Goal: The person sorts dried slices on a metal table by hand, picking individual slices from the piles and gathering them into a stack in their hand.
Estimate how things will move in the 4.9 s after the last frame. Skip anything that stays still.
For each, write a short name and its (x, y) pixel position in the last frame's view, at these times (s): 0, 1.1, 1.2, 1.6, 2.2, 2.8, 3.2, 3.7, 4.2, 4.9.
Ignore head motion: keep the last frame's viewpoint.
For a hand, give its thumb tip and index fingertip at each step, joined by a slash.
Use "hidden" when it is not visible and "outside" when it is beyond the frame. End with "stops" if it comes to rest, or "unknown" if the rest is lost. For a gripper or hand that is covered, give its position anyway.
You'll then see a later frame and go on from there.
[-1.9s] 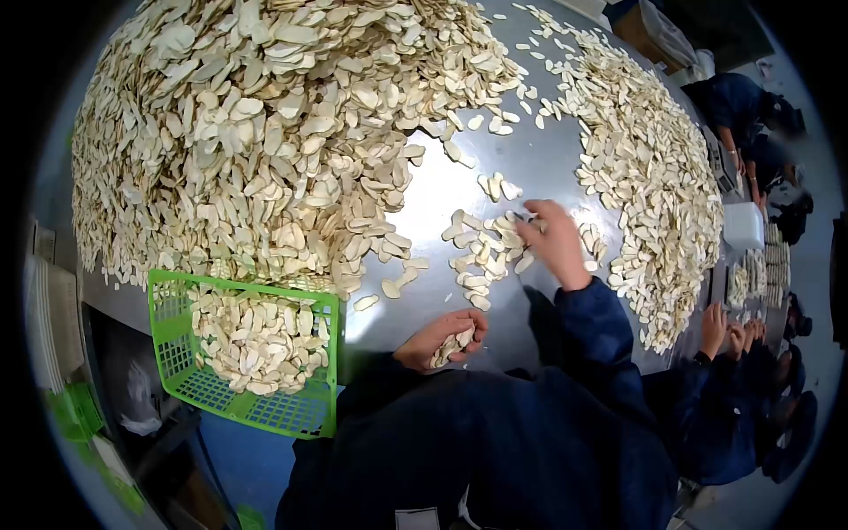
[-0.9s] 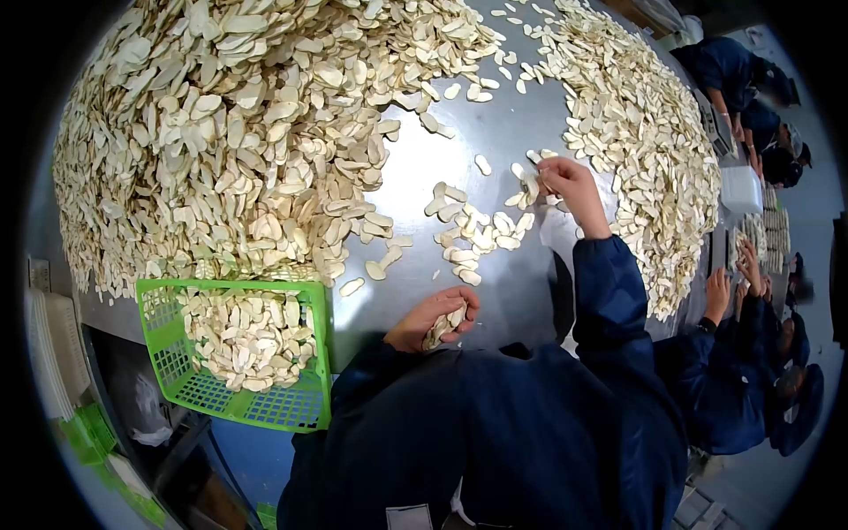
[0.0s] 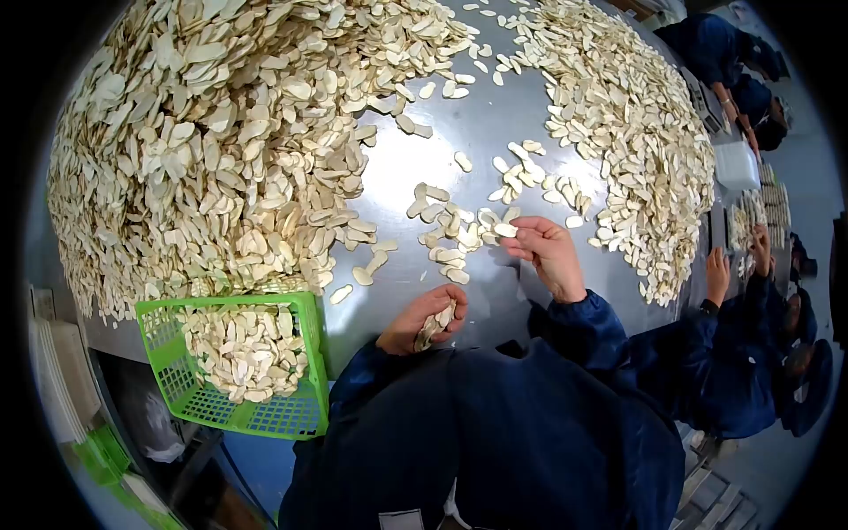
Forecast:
pale oval dried slice: (505, 231) (452, 314) hidden hidden hidden hidden hidden hidden hidden hidden
left hand: (448, 299)/(461, 303) (454, 293)/(474, 302) (455, 300)/(471, 310) (452, 303)/(464, 311) (453, 304)/(465, 310) (454, 307)/(465, 321) (451, 305)/(463, 311) stops
right hand: (520, 228)/(512, 224) (486, 286)/(476, 290) (513, 248)/(503, 247) (535, 212)/(534, 208) (550, 235)/(551, 227) (501, 247)/(502, 235) (554, 184)/(562, 177) (547, 185)/(549, 188) (571, 190)/(571, 191) (523, 181)/(523, 172)

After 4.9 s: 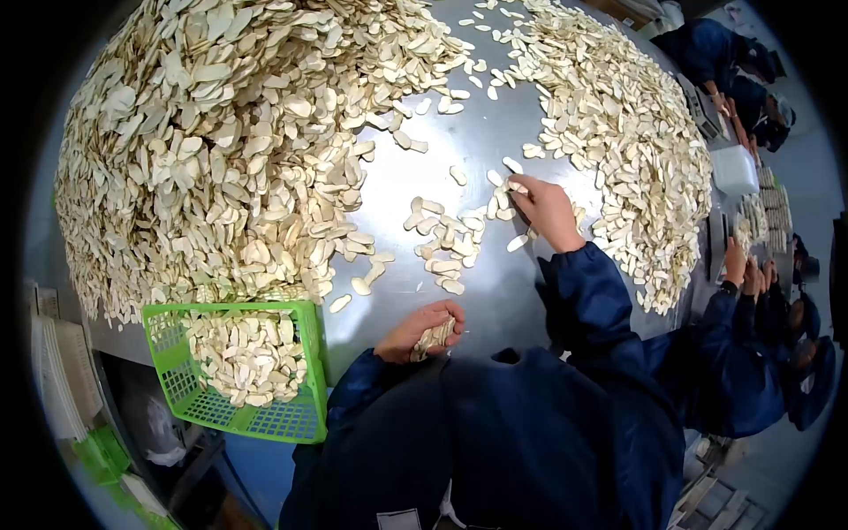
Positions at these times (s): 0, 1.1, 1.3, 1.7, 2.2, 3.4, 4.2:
handful of dried slices: (433, 338) (433, 339) (434, 339) (435, 348) (432, 348) (426, 348) (420, 352)
pale oval dried slice: hidden (524, 200) (528, 220) (449, 343) hidden hidden hidden
left hand: (447, 311)/(457, 320) (447, 312)/(458, 321) (448, 312)/(465, 317) (451, 326)/(465, 336) (446, 327)/(459, 335) (434, 320)/(452, 323) (427, 323)/(442, 333)
right hand: (515, 193)/(516, 184) (522, 203)/(524, 198) (522, 226)/(524, 215) (467, 252)/(470, 238) (449, 285)/(444, 262) (447, 246)/(444, 239) (503, 187)/(501, 178)

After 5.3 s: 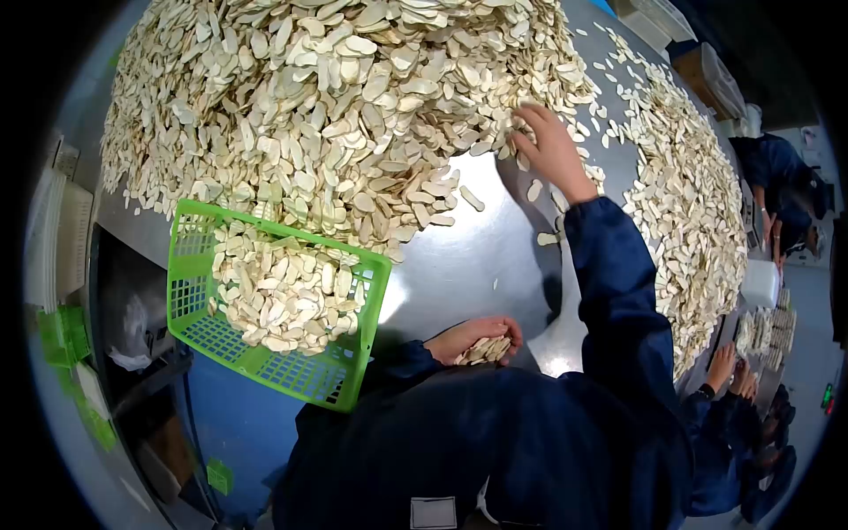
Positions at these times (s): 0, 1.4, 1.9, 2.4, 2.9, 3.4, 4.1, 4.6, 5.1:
handful of dried slices: (485, 350) (494, 348) (490, 356) (491, 353) (417, 374) hidden hidden hidden hidden
left hand: (505, 329)/(516, 338) (517, 327)/(527, 342) (518, 345)/(522, 359) (519, 334)/(523, 347) (402, 335)/(416, 329) (422, 341)/(411, 296) (486, 302)/(479, 288) (516, 332)/(512, 325) (511, 311)/(512, 318)
right hand: (517, 133)/(518, 115) (550, 270)/(537, 257) (491, 271)/(483, 249) (497, 282)/(499, 262) (531, 268)/(530, 257) (550, 298)/(550, 284) (554, 313)/(558, 306) (536, 311)/(540, 307) (571, 300)/(579, 288)

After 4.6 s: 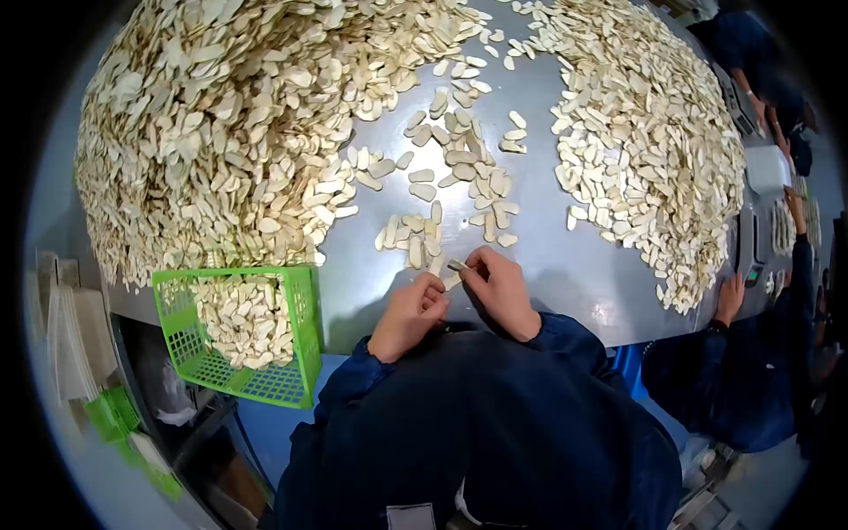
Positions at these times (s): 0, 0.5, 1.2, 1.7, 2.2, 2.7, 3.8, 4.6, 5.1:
small stack of dried slices: hidden (432, 295) (421, 347) (446, 308) (450, 298) (451, 298) (450, 300) stops
left hand: (448, 299)/(445, 292) (423, 280)/(429, 286) (440, 320)/(436, 342) (468, 291)/(474, 291) (469, 273)/(480, 286) (469, 277)/(482, 285) (466, 273)/(482, 286) (470, 285)/(477, 301) (470, 283)/(481, 297)
right hand: (466, 271)/(472, 264) (502, 247)/(507, 232) (408, 271)/(400, 255) (568, 213)/(570, 201) (516, 165)/(514, 150) (467, 203)/(464, 191) (455, 163)/(461, 159) (474, 131)/(475, 127) (518, 139)/(516, 130)

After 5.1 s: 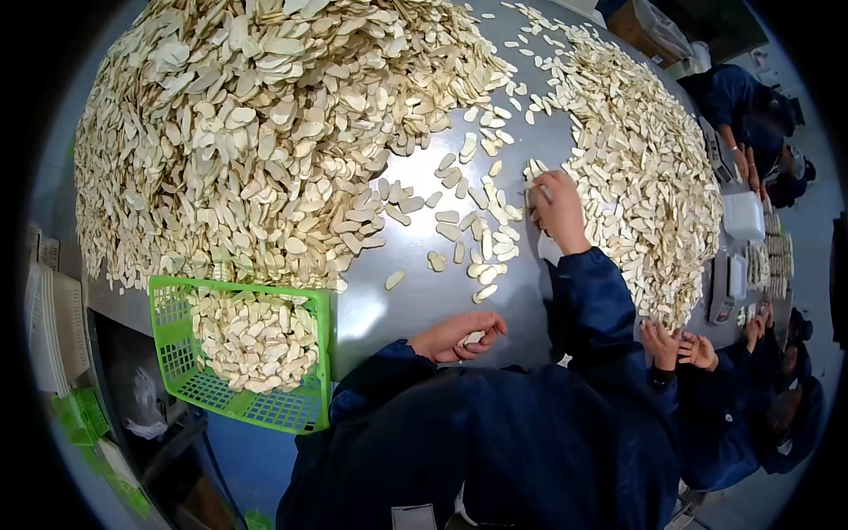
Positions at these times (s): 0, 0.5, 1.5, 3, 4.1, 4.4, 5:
right hand: (538, 192)/(537, 184) (530, 227)/(537, 225) (549, 247)/(544, 248) (568, 218)/(568, 209) (495, 130)/(476, 120) (463, 169)/(453, 147) (512, 251)/(502, 233)

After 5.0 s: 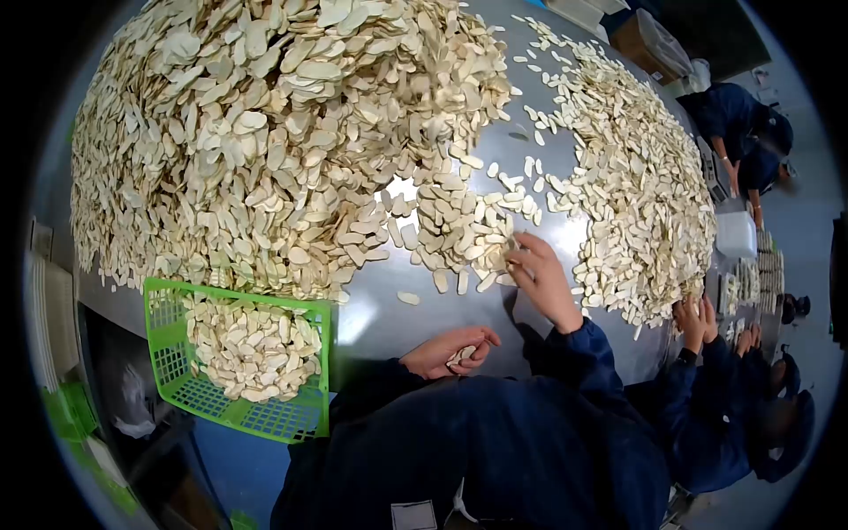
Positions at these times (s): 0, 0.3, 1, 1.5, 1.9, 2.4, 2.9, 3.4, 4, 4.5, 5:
left hand: (483, 335)/(495, 346) (482, 334)/(495, 344) (482, 335)/(495, 344) (483, 335)/(496, 343) (484, 335)/(497, 344) (485, 334)/(497, 344) (485, 334)/(497, 344) (485, 334)/(497, 344) (486, 333)/(498, 343) (487, 343)/(496, 364) (475, 319)/(501, 341)
right hand: (514, 269)/(506, 252) (465, 299)/(449, 266) (536, 233)/(533, 224) (528, 265)/(541, 238) (578, 254)/(578, 242) (519, 287)/(521, 279) (538, 296)/(532, 283) (508, 270)/(511, 262) (506, 279)/(512, 274) (527, 314)/(528, 308) (558, 296)/(563, 291)

